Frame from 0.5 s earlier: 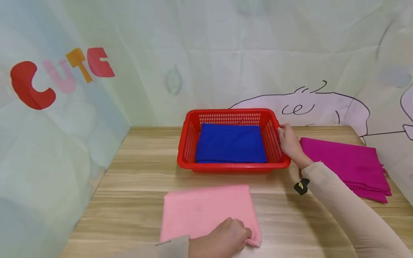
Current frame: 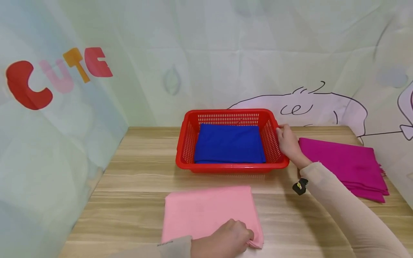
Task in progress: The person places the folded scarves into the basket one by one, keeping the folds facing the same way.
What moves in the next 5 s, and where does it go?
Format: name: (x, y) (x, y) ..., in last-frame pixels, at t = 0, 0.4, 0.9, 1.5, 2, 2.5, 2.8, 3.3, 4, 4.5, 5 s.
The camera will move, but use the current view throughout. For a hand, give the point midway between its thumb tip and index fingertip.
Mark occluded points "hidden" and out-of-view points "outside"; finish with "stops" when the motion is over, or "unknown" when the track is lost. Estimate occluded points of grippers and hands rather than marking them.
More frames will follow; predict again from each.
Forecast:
light pink folded scarf: (210, 216) (213, 216) (215, 216) (218, 217) (218, 219) stops
left hand: (238, 240) (242, 240) (244, 241) (247, 242) (246, 245) unknown
right hand: (269, 127) (269, 127) (269, 127) (270, 127) (269, 127) (269, 128) (271, 130) (279, 138) (282, 163) (270, 183) (259, 194)

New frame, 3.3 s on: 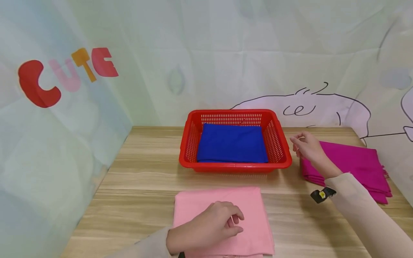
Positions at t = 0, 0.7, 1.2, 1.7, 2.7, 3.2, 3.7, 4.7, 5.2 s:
left hand: (233, 224) (208, 203) (195, 194) (180, 186) (172, 196) (174, 206) (174, 209) stops
right hand: (282, 139) (285, 163) (272, 183) (261, 194) (255, 204) (254, 207) stops

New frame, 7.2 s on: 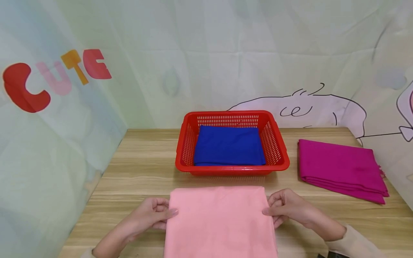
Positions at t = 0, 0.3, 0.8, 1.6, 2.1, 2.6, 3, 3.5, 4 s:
light pink folded scarf: (220, 221) (221, 220) (222, 219) (223, 212) (223, 206) (226, 194) (228, 186) (230, 172) (232, 165)
left hand: (172, 209) (172, 208) (174, 204) (173, 196) (173, 190) (174, 177) (177, 170) (178, 156) (180, 150)
right hand: (257, 211) (259, 210) (261, 209) (263, 202) (263, 195) (265, 184) (266, 176) (266, 162) (267, 155)

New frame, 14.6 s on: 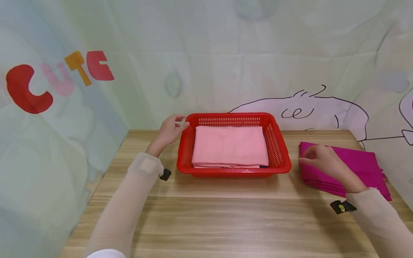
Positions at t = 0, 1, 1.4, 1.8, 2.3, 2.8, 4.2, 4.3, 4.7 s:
right hand: (292, 159) (296, 179) (299, 181) stops

